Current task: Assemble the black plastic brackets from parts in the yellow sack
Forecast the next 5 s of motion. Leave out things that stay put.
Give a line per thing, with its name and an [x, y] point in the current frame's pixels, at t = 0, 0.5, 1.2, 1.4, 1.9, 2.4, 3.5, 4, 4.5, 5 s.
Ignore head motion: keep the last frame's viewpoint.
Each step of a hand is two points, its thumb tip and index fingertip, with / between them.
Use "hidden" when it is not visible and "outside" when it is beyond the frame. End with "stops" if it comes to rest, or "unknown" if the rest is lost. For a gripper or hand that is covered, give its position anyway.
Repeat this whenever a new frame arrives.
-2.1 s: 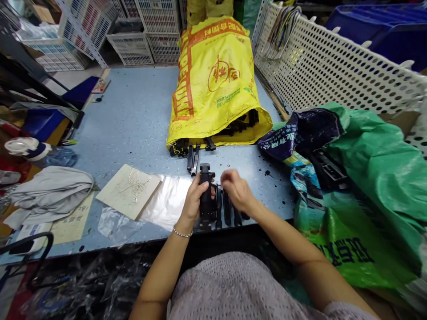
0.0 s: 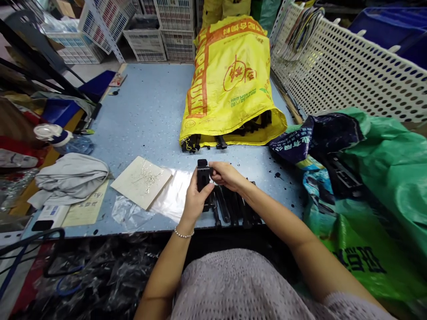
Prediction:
black plastic bracket: [219, 207] [219, 207] [219, 207] [219, 207] [219, 207] [219, 207] [219, 207] [219, 207] [219, 207] [210, 194]
black plastic bracket: [204, 180] [209, 195] [244, 232] [231, 201] [212, 201] [219, 188] [172, 195] hidden hidden hidden
left hand: [213, 183]/[207, 171] [209, 183]/[209, 183] [234, 257]/[244, 201] [228, 230]/[232, 208] [215, 203]/[203, 187] [210, 198]/[210, 187] [183, 218]/[188, 198] [113, 282]/[116, 277] [114, 241]/[108, 254] [176, 190]/[173, 193]
right hand: [210, 159]/[215, 173] [214, 208]/[220, 218] [221, 182]/[228, 196] [232, 174]/[236, 188] [238, 195]/[235, 185] [222, 204]/[218, 195] [189, 198]/[189, 207] [176, 252]/[169, 246] [217, 205]/[215, 202] [221, 196]/[218, 188]

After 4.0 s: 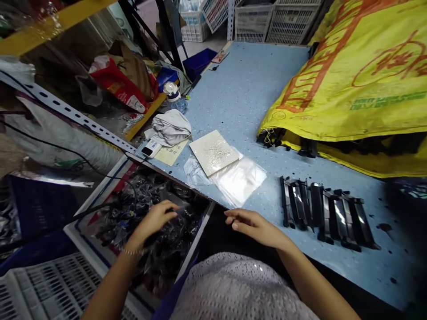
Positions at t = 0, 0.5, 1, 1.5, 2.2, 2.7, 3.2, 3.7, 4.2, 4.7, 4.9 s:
black plastic bracket: [322, 212] [322, 212] [322, 212] [322, 212] [322, 212] [322, 212] [293, 195] [287, 173] [264, 178] [249, 184] [249, 183]
black plastic bracket: [296, 204] [296, 204] [281, 197] [263, 173] [256, 198] [198, 197] hidden hidden hidden hidden hidden
clear plastic bag: hidden hidden [243, 179] [241, 176] [245, 181] [198, 196] hidden hidden hidden hidden hidden
left hand: [174, 213]/[176, 210] [180, 186]/[174, 192] [244, 174]/[238, 175] [231, 171]/[234, 171] [235, 181]/[244, 162] [207, 221]/[210, 211] [184, 193]/[174, 197] [249, 181]/[247, 183] [230, 174]/[240, 165] [240, 196]/[260, 184] [245, 212]/[264, 198]
right hand: [235, 225]/[225, 216] [283, 210]/[279, 207] [289, 205]/[287, 195] [265, 184]/[262, 183] [263, 208]/[258, 202] [258, 212]/[248, 198] [307, 190]/[298, 184] [284, 188]/[276, 182] [264, 194]/[259, 188] [248, 201]/[253, 177] [247, 209]/[249, 184]

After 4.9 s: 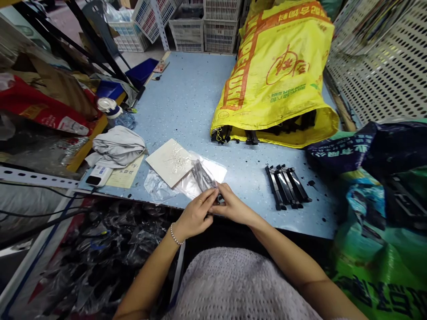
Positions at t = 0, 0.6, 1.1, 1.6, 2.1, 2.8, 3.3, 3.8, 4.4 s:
black plastic bracket: [297, 185] [297, 185] [297, 185] [297, 185] [297, 185] [297, 185] [297, 185] [295, 185] [226, 166]
black plastic bracket: [279, 187] [279, 185] [256, 182] [218, 171] [215, 171] [215, 180] [172, 219] hidden hidden
clear plastic bag: hidden hidden [210, 177] [204, 182] [205, 186] [211, 183] [169, 215] hidden hidden
left hand: [210, 210]/[220, 192] [114, 227]/[112, 234] [215, 187]/[215, 189] [196, 182]/[203, 179] [199, 182]/[205, 175] [203, 193]/[213, 178] [180, 231]/[185, 217] [158, 213]/[153, 220] [206, 179]/[204, 179]
right hand: [211, 207]/[209, 183] [282, 188]/[287, 185] [262, 191]/[260, 183] [219, 181]/[218, 183] [215, 183]/[213, 182] [216, 190]/[216, 192] [222, 214]/[213, 211] [299, 191]/[301, 189] [224, 182]/[220, 181]

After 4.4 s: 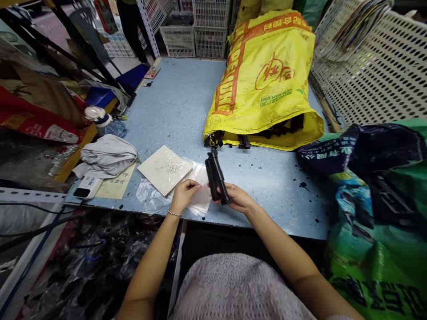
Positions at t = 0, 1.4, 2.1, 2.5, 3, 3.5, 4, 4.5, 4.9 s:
black plastic bracket: [216, 177] [135, 246] hidden hidden hidden hidden hidden hidden hidden
black plastic bracket: hidden hidden [216, 138] [216, 138] [236, 167] [238, 177] [252, 194] [270, 191] [270, 191]
black plastic bracket: [244, 141] [244, 141] [244, 141] [244, 141] [244, 141] [244, 141] [246, 139] [242, 170] [239, 163]
clear plastic bag: [199, 189] [157, 225] hidden hidden hidden hidden hidden hidden hidden
left hand: [199, 186]/[197, 187] [174, 260]/[176, 247] [138, 219]/[136, 222] [219, 158]/[222, 153] [238, 169]/[241, 162] [244, 178]/[245, 174] [249, 191]/[244, 186] [245, 168]/[246, 167] [237, 161]/[238, 165]
right hand: [217, 190]/[213, 189] [183, 241]/[183, 236] [208, 211]/[207, 211] [227, 190]/[226, 192] [262, 172]/[254, 171] [248, 190]/[245, 193] [246, 142]/[250, 141] [252, 160]/[251, 165] [237, 191]/[238, 188]

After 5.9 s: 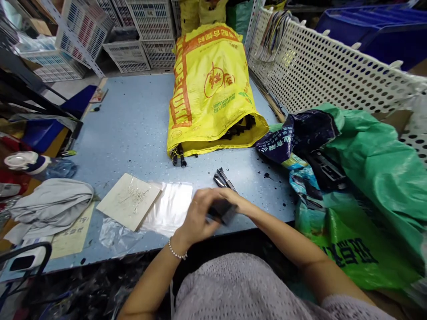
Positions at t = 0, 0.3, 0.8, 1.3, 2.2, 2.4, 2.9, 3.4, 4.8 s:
black plastic bracket: [224, 180] [225, 191] [230, 186] stops
black plastic bracket: [221, 210] [211, 194] [212, 205] stops
black plastic bracket: [178, 156] [178, 156] [176, 159] [192, 190] [193, 184] [196, 184] [208, 194] [199, 190] [209, 208]
left hand: [218, 211]/[215, 191] [217, 189]/[202, 178] [175, 182]/[181, 177] [204, 189]/[196, 177] [199, 188]/[194, 172] [200, 189]/[192, 175] [213, 200]/[203, 188] [202, 197]/[197, 191] [202, 221]/[202, 193]
right hand: [210, 190]/[212, 196] [228, 185]/[231, 184] [189, 168]/[189, 171] [199, 180]/[200, 175] [205, 187]/[209, 189] [206, 196]/[212, 204] [226, 140]/[229, 135] [215, 165]/[217, 176] [218, 196]/[223, 220]

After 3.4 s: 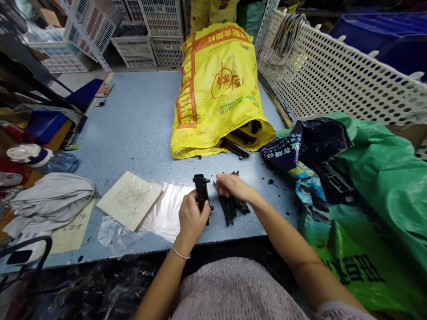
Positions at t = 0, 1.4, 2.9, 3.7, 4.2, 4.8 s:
black plastic bracket: [202, 195] [206, 221] [201, 208] [223, 207] [224, 198] [224, 198]
black plastic bracket: [234, 148] [234, 148] [234, 148] [239, 149] [209, 186] [203, 190]
left hand: [205, 202]/[199, 195] [203, 228]/[206, 201] [206, 207]/[195, 188] [215, 206]/[212, 188] [214, 186]/[214, 180] [205, 183]/[207, 183]
right hand: [220, 170]/[220, 181] [223, 205]/[226, 229] [210, 190]/[212, 193] [241, 150]/[242, 146] [224, 183]/[222, 188] [211, 213]/[212, 216]

